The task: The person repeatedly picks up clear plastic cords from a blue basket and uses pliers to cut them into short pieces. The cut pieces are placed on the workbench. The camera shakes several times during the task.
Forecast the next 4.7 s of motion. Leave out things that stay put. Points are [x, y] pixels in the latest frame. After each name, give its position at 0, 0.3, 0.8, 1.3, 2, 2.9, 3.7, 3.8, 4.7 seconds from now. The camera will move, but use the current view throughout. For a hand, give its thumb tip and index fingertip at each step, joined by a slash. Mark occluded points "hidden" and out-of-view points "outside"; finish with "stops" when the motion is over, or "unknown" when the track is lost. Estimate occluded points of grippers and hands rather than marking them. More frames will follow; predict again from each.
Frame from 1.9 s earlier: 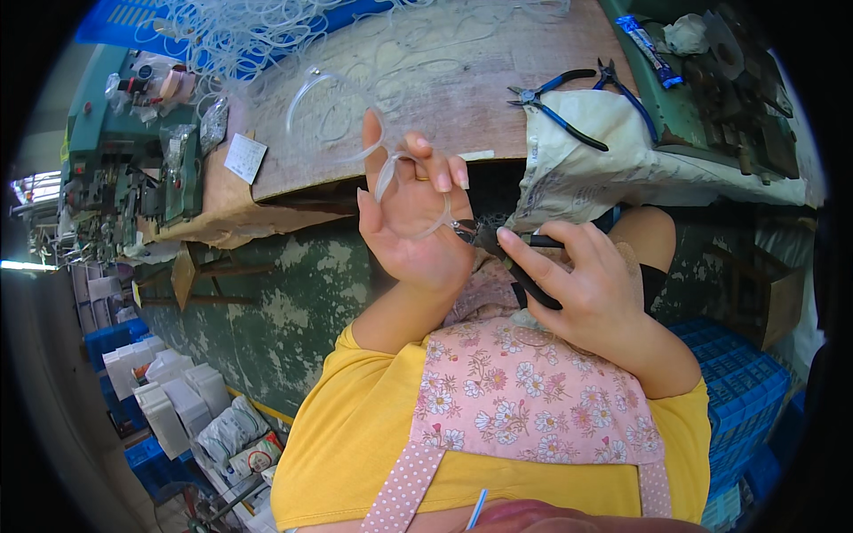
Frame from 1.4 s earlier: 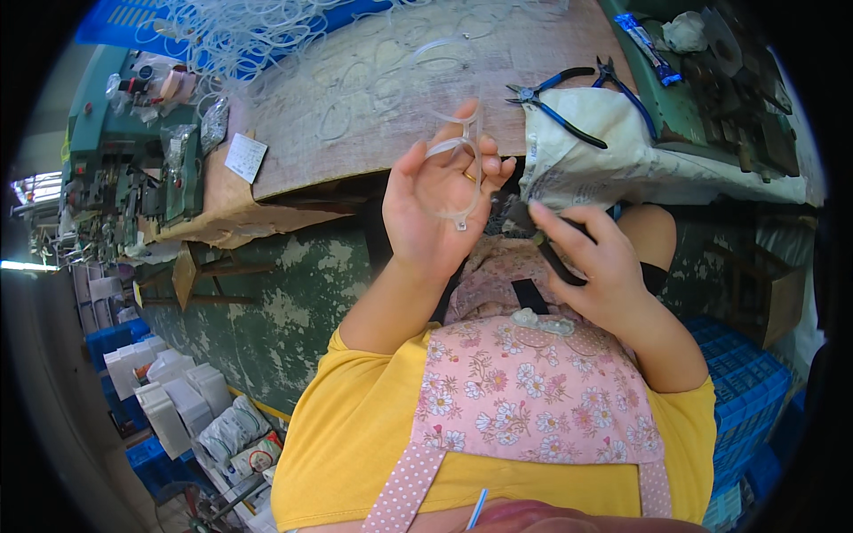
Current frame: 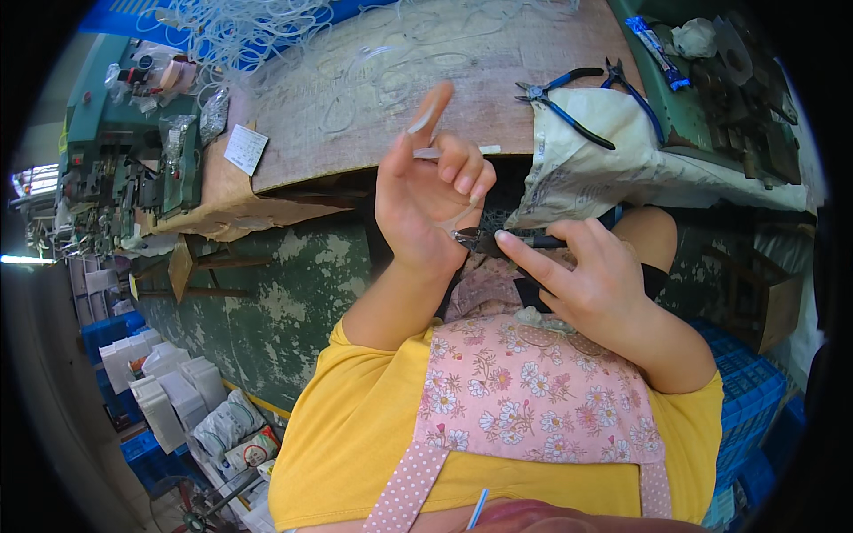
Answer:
black-handled cutting pliers: [496, 243] [504, 238] [512, 246] [523, 249] [505, 237] [537, 231] [558, 235] [588, 222] [499, 250]
clear plastic eyeglass frame: [418, 144] [460, 141] [470, 162] hidden hidden hidden hidden hidden hidden
clear plastic eyeglass frame: hidden hidden hidden [415, 62] [390, 143] [433, 139] [405, 175] [399, 153] [403, 160]
left hand: [386, 133]/[444, 84] [436, 118]/[507, 99] [446, 131]/[500, 123] [425, 65]/[421, 43] [397, 160]/[375, 68] [423, 151]/[444, 64] [431, 193]/[397, 108] [362, 151]/[391, 91] [349, 143]/[421, 81]
right hand: [549, 274]/[504, 239] [554, 274]/[520, 230] [555, 280]/[515, 239] [551, 290]/[526, 229] [538, 294]/[510, 233] [565, 275]/[534, 223] [592, 354]/[547, 235] [557, 313]/[566, 204] [550, 293]/[508, 250]

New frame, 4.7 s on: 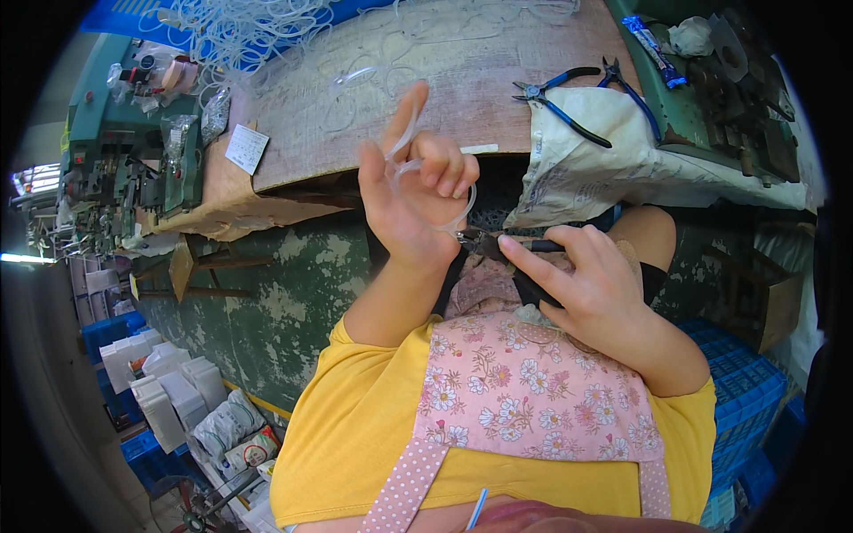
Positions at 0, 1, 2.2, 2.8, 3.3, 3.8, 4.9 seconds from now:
black-handled cutting pliers: [496, 247] [498, 244] [522, 249] [499, 236] [498, 235] [507, 243] [504, 233]
clear plastic eyeglass frame: [401, 157] [426, 147] hidden hidden hidden hidden hidden
clear plastic eyeglass frame: [350, 91] [350, 91] [357, 90] [404, 134] [421, 135] [472, 138] [394, 142]
left hand: [348, 141]/[419, 81] [385, 118]/[458, 84] [363, 86]/[355, 76] [426, 159]/[399, 91] [440, 159]/[436, 97] [454, 140]/[494, 111] [393, 185]/[367, 107]
right hand: [547, 289]/[505, 247] [536, 300]/[504, 241] [546, 300]/[526, 235] [544, 287]/[506, 236] [555, 266]/[509, 232] [553, 283]/[513, 236] [544, 283]/[511, 234]

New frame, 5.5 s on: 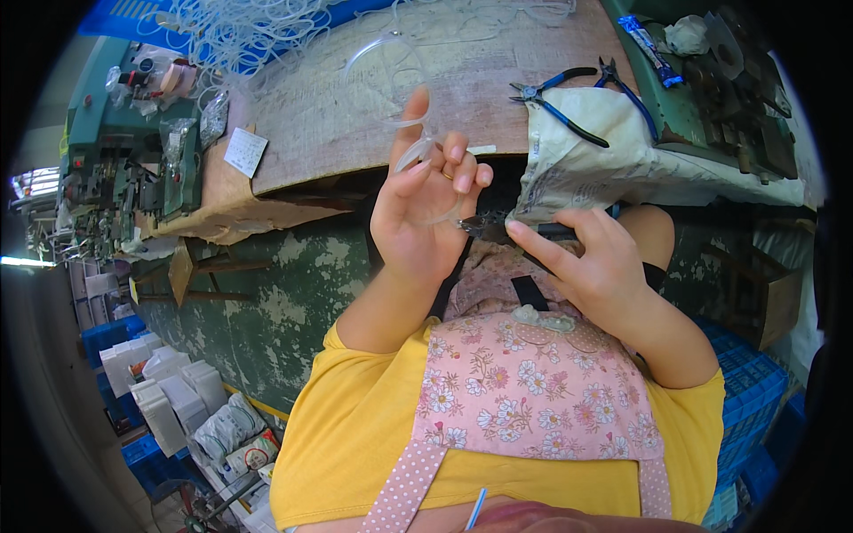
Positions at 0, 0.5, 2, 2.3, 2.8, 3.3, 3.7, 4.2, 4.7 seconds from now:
black-handled cutting pliers: [501, 231] [504, 238] [512, 265] [513, 257] [522, 221] [517, 213] [503, 228] [499, 238] [539, 220]
clear plastic eyeglass frame: [420, 131] [391, 138] hidden hidden hidden hidden hidden hidden hidden
clear plastic eyeglass frame: hidden hidden [403, 64] [381, 71] [384, 102] [324, 124] [414, 128] [398, 138] [439, 129]
clear plastic eyeglass frame: hidden hidden hidden hidden [394, 24] [434, 36] stops
left hand: [404, 170]/[409, 92] [387, 184]/[369, 100] [404, 73]/[374, 74] [376, 84]/[360, 77] [376, 111]/[368, 73] [335, 139]/[323, 110] [420, 151]/[404, 104] [411, 169]/[391, 122] [439, 154]/[443, 108]
right hand: [547, 263]/[511, 231] [549, 283]/[513, 238] [540, 309]/[511, 261] [547, 300]/[518, 250] [540, 276]/[525, 207] [539, 263]/[524, 197] [537, 275]/[508, 221] [547, 279]/[506, 237] [554, 265]/[528, 218]

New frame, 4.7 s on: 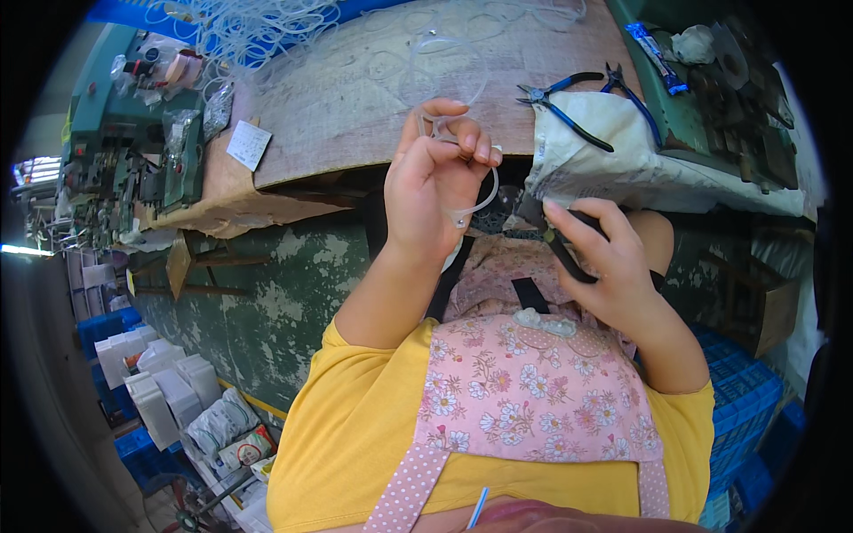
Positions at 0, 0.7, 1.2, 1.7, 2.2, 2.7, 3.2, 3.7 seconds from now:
black-handled cutting pliers: [544, 221] [507, 240] [550, 228] [502, 232] [497, 234] [543, 214] [543, 247] [532, 248]
clear plastic eyeglass frame: [448, 127] [461, 128] [483, 208] [398, 133] [391, 144] [447, 127] [450, 131] [441, 114]
left hand: [448, 152]/[453, 106] [463, 154]/[470, 108] [519, 221]/[438, 160] [393, 182]/[383, 98] [391, 193]/[371, 104] [421, 169]/[452, 93] [452, 139]/[466, 118] [411, 120]/[425, 101]
right hand: [557, 266]/[533, 218] [546, 287]/[516, 237] [607, 312]/[542, 206] [541, 276]/[510, 230] [540, 283]/[503, 231] [561, 262]/[537, 213] [567, 283]/[543, 233] [558, 285]/[537, 229]

